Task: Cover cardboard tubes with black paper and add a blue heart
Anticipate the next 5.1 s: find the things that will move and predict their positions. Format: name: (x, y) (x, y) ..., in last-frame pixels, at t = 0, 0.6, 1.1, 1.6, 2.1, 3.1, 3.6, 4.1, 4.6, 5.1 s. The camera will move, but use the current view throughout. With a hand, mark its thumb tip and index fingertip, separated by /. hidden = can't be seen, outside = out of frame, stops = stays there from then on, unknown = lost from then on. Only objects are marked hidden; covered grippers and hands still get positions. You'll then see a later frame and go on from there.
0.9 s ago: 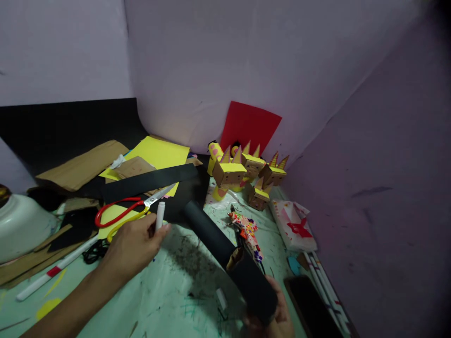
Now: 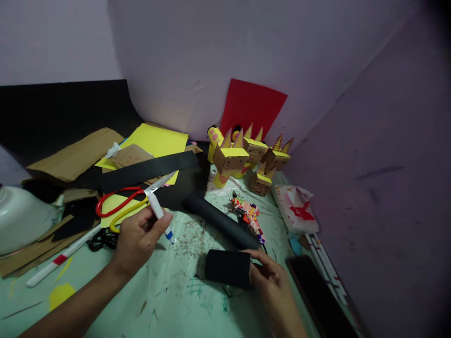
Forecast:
short black-covered cardboard tube: (229, 269) (289, 254) (215, 196) stops
long black paper tube: (222, 223) (222, 223) (222, 223) (222, 223) (222, 223) (222, 223) (222, 223) (222, 223) (203, 232) (201, 234)
white marker with blue band: (160, 215) (160, 216) (154, 215) (160, 223) (178, 240) (187, 257) (192, 260) (255, 230) (272, 217) (271, 218)
white marker cap: (226, 279) (226, 279) (226, 279) (224, 273) (222, 269) (224, 272) (220, 277) (275, 252) (280, 235) (275, 233)
left hand: (172, 215)/(168, 222) (172, 217)/(168, 222) (167, 215)/(163, 217) (173, 222)/(170, 225) (190, 239)/(187, 241) (199, 259)/(202, 260) (206, 257)/(198, 267) (196, 243)/(193, 223) (183, 236)/(195, 216) (175, 242)/(182, 220)
right hand: (241, 262)/(241, 255) (298, 263)/(303, 253) (222, 188)/(215, 186) (226, 279)/(229, 272) (220, 268)/(209, 261) (223, 275)/(223, 264) (220, 279)/(210, 277) (274, 253)/(269, 245) (286, 234)/(282, 225) (263, 235)/(252, 241)

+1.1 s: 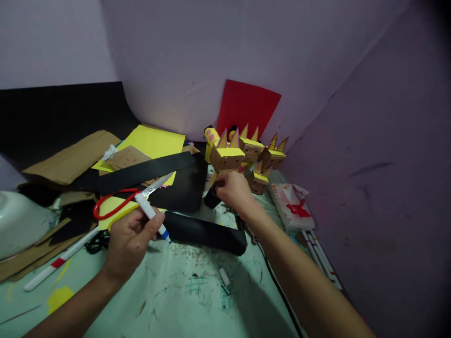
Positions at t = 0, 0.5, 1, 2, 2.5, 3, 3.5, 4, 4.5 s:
white marker with blue band: (152, 216) (158, 223) (175, 239) (184, 255) (189, 259) (251, 228) (268, 215) stops
white marker cap: (224, 276) (222, 271) (219, 267) (221, 269) (218, 275) (271, 249) (277, 233) (272, 230) (272, 230)
left hand: (165, 215)/(161, 218) (171, 223)/(168, 225) (188, 238)/(185, 241) (197, 258)/(200, 259) (204, 256)/(196, 266) (194, 242)/(191, 223) (182, 236)/(193, 216) (173, 242)/(180, 220) (170, 248)/(174, 230)
right hand: (219, 188)/(212, 186) (225, 277)/(228, 271) (218, 267)/(208, 260) (221, 273)/(222, 263) (218, 277)/(209, 276) (270, 250)/(266, 242) (283, 232)/(279, 223) (260, 232)/(249, 239) (243, 242)/(240, 240)

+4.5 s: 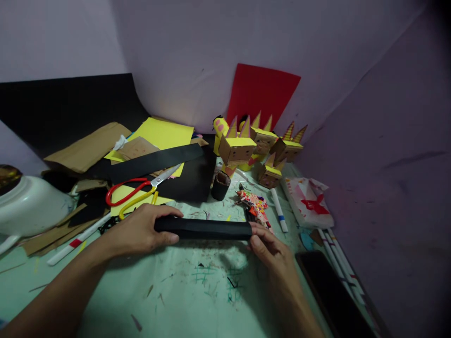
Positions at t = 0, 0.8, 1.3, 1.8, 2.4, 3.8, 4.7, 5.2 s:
long black paper tube: (204, 229) (205, 239) (203, 237) (209, 233) (206, 228) (185, 253) stops
floral hot glue gun: (254, 205) (254, 205) (254, 205) (254, 205) (254, 205) (254, 205) (254, 205) (264, 201)
left hand: (177, 236)/(181, 220) (181, 249)/(190, 223) (181, 230)/(183, 220) (176, 230)/(183, 208) (171, 220)/(175, 191) (187, 220)/(184, 205) (182, 214)/(185, 207) (181, 214)/(185, 209)
right hand: (252, 235)/(248, 234) (250, 233)/(239, 236) (254, 230)/(242, 239) (253, 237)/(248, 227) (240, 244)/(234, 235) (194, 222)/(191, 230) (272, 211)/(272, 216) (256, 215)/(259, 218)

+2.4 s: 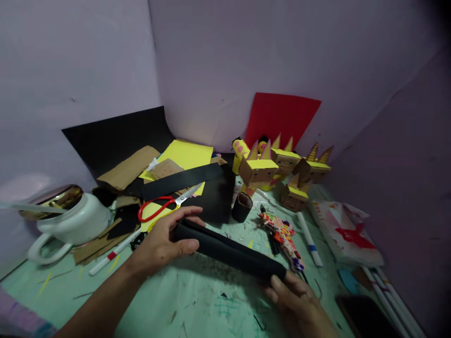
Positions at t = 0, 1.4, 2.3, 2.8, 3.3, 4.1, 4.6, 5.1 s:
long black paper tube: (229, 253) (212, 276) (215, 279) (212, 278) (213, 278) (215, 277) (214, 279) (216, 282)
floral hot glue gun: (280, 234) (280, 234) (280, 234) (291, 227) (288, 226) (245, 251) (245, 255) (257, 259)
left hand: (200, 243)/(201, 212) (213, 243)/(208, 226) (208, 236)/(209, 228) (207, 236)/(210, 230) (210, 238)/(211, 231) (211, 239)/(214, 240) (209, 240)/(214, 235) (207, 240)/(212, 233)
right hand: (268, 275)/(260, 263) (220, 246)/(216, 254) (301, 239)/(301, 245) (282, 242)/(286, 246) (295, 235)/(281, 249) (252, 276)/(257, 255) (253, 284)/(257, 260) (256, 285)/(245, 260)

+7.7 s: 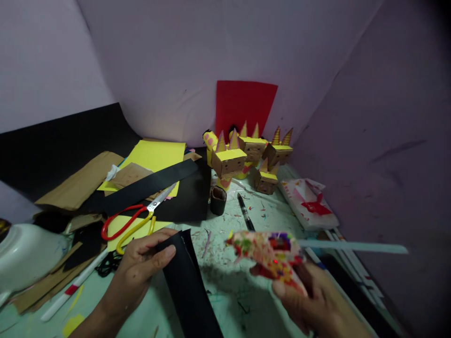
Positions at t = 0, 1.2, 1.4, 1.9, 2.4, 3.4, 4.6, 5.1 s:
long black paper tube: (189, 289) (185, 279) (185, 275) (182, 270) (182, 274) (182, 287) (191, 274) (190, 274)
floral hot glue gun: (269, 253) (252, 209) stops
left hand: (177, 246)/(180, 239) (177, 244)/(182, 243) (178, 244)/(183, 242) (176, 236)/(179, 246) (176, 235)/(184, 242) (177, 237)/(175, 231) (180, 235)/(179, 220) (186, 242)/(184, 230)
right hand: (272, 263)/(266, 258) (208, 272)/(204, 242) (217, 263)/(198, 246) (214, 263)/(186, 244) (212, 257)/(182, 250) (187, 266)/(182, 255) (199, 257)/(178, 268) (182, 276)/(174, 256)

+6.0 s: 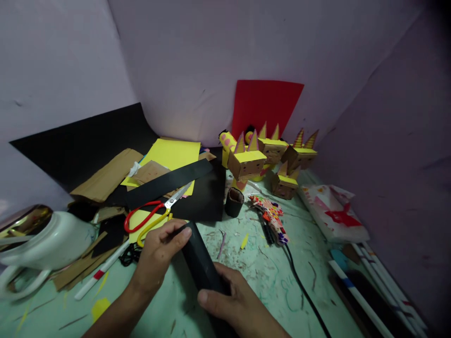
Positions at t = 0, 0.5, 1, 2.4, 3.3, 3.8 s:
long black paper tube: (206, 282) (221, 286) (198, 254) (215, 267) (223, 280) (229, 278)
left hand: (192, 228)/(191, 229) (183, 220)/(182, 214) (193, 225)/(187, 222) (221, 260)/(214, 244) (226, 263)/(219, 245) (219, 253)/(212, 228)
right hand: (197, 303)/(188, 280) (217, 262)/(205, 276) (239, 250)/(218, 253) (216, 296)/(213, 277) (220, 292)/(210, 288) (221, 282)/(217, 285)

